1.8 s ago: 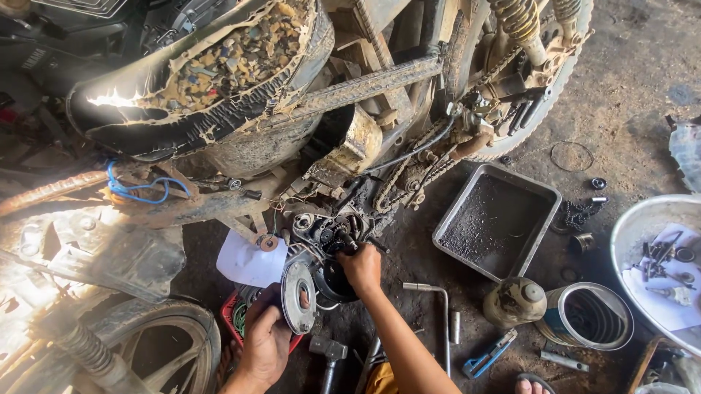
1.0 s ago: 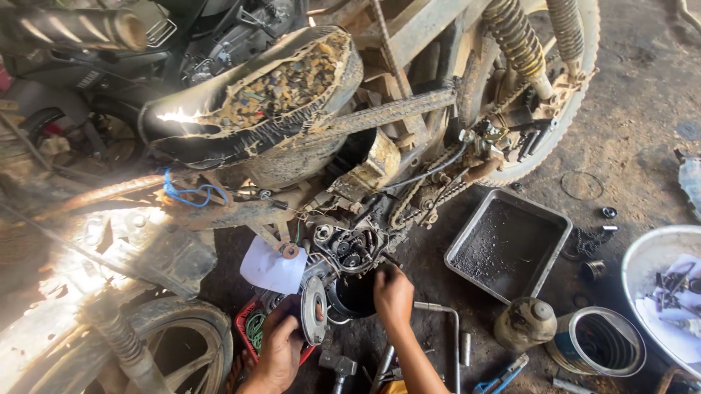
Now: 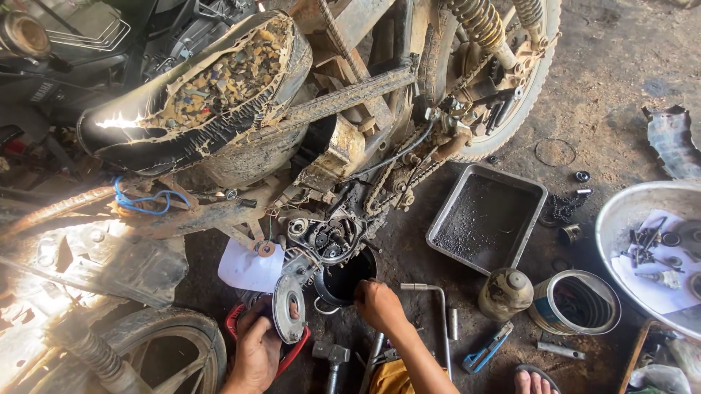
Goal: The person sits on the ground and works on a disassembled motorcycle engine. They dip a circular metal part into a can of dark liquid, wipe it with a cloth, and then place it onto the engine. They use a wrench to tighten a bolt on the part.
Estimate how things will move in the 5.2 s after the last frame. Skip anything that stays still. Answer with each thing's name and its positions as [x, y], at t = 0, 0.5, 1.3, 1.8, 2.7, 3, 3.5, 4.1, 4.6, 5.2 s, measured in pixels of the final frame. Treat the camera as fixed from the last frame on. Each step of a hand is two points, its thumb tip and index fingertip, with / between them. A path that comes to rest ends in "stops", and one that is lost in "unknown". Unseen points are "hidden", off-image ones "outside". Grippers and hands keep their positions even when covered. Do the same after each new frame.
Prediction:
round grey metal plate with center hole: [289, 310] [296, 308] [319, 325] [349, 258] [343, 241] [344, 242] [346, 241] [367, 231] [371, 230] [373, 228]
left hand: [270, 316]/[285, 299] [269, 309]/[289, 296] [293, 303]/[315, 299] [284, 302]/[296, 289] [294, 309]/[305, 297] [295, 310]/[307, 298] [304, 313]/[310, 300] [332, 235]/[337, 226] [330, 236]/[341, 230] [331, 236]/[340, 231]
right hand: [353, 301]/[358, 292] [330, 314]/[328, 304] [327, 314]/[327, 298] [364, 242]/[370, 236] [352, 227]/[359, 221] [350, 228]/[358, 223] [351, 229]/[356, 222] [359, 223]/[360, 217] stops

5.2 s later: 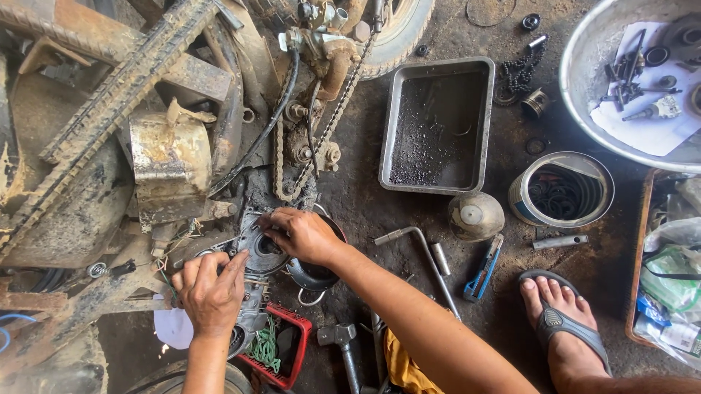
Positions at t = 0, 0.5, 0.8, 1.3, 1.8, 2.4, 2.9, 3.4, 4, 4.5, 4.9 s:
round grey metal plate with center hole: [263, 247] [264, 247] [263, 245] [263, 243] [264, 244] [262, 245] [266, 247] [261, 264] stops
yellow-orange cloth: [403, 362] [403, 362] [403, 362] [403, 362] [403, 362] [403, 362] [403, 362] [403, 362] [407, 391] outside outside
left hand: [240, 261]/[246, 252] [243, 262]/[247, 252] [241, 260]/[246, 249] [238, 256]/[246, 248] [238, 255]/[245, 249] [239, 257]/[245, 250] [241, 261]/[243, 256] [212, 317]/[209, 305] outside outside outside
right hand: [268, 236]/[262, 223] [270, 237]/[262, 222] [271, 238]/[261, 218] [273, 236]/[261, 213] [281, 233]/[273, 221] [283, 239]/[269, 225] [289, 249]/[273, 231] [399, 292]/[399, 284] [383, 362]/[374, 339] outside [379, 368]/[396, 372]

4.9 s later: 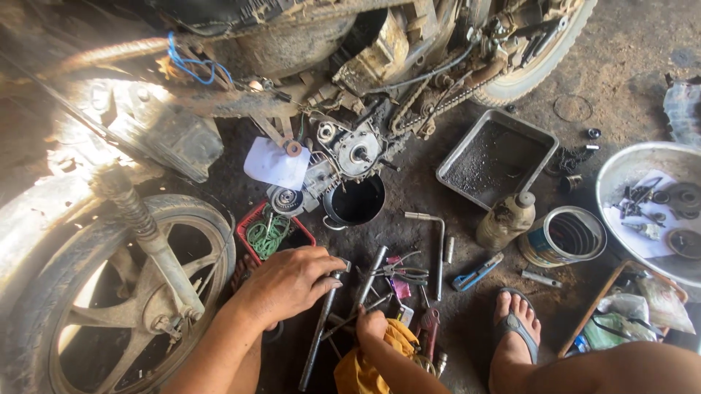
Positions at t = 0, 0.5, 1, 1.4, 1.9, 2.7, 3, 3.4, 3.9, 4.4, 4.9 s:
T-handle socket wrench: [356, 316] [346, 303] [328, 238] [354, 210] [400, 188] [395, 187] [391, 189] [374, 189] [388, 184] [391, 188] [393, 187]
left hand: [337, 284]/[340, 267] [342, 272]/[341, 257] [328, 197]/[313, 217] [351, 163]/[341, 173] [355, 145]/[362, 136] [353, 143]/[361, 137] stops
right hand: [360, 302]/[369, 315] [350, 297]/[352, 298] [314, 266]/[312, 269] [336, 249]/[326, 251] [377, 225]/[378, 232] [376, 219]/[371, 228] [375, 221]/[370, 228] [363, 229]/[362, 237] [376, 220]/[370, 223] [375, 221]/[370, 231] [375, 221]/[372, 232]

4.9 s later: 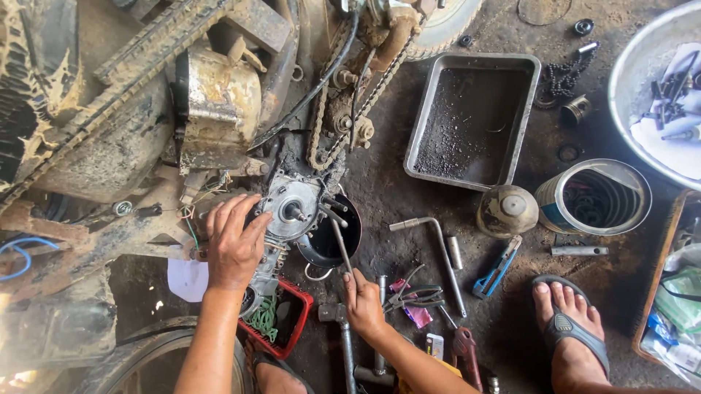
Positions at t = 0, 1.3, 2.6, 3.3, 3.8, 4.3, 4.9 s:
T-handle socket wrench: [341, 243] [325, 254] [308, 267] [316, 254] [330, 257] [340, 235] [335, 235]
left hand: [263, 222]/[269, 214] [263, 223]/[249, 203] [244, 229]/[253, 204] [266, 223]/[250, 196] [265, 223]/[246, 193] [265, 228]/[263, 206] [264, 226]/[265, 206]
right hand: [346, 275]/[348, 286] [332, 280]/[333, 290] [320, 289]/[323, 295] [326, 280]/[328, 291] [324, 275]/[323, 285] [338, 265]/[337, 278] [341, 266]/[341, 277]

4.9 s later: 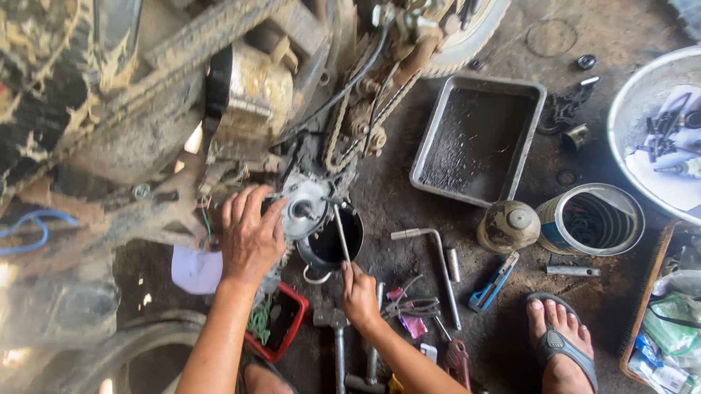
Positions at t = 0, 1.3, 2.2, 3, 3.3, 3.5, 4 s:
T-handle socket wrench: [342, 234] [323, 260] [346, 249] [348, 229] [354, 246] [329, 257] [344, 258]
left hand: [278, 217]/[281, 198] [283, 221]/[277, 201] [285, 223]/[267, 190] [285, 223]/[256, 178] [259, 220]/[251, 181] [253, 222]/[250, 182] [281, 217]/[260, 179]
right hand: [346, 265]/[344, 276] [333, 293]/[331, 296] [345, 271]/[338, 280] [343, 260]/[339, 275] [351, 270]/[345, 281] [337, 285]/[337, 294] [345, 284]/[344, 296]

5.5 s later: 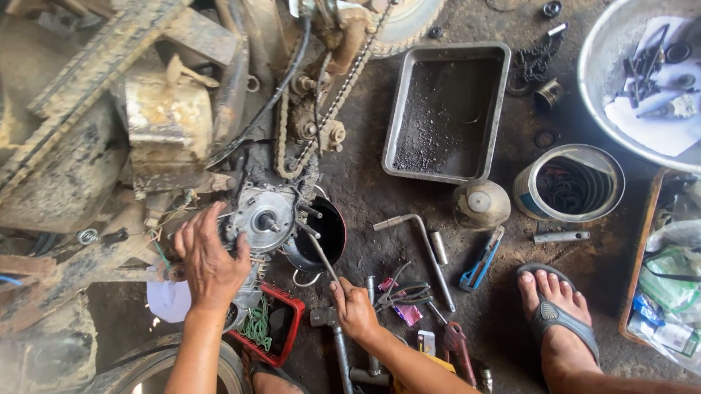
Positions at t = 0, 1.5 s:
T-handle socket wrench: [322, 257] [303, 237]
right hand: [332, 284]/[336, 293] [312, 264]/[318, 274]

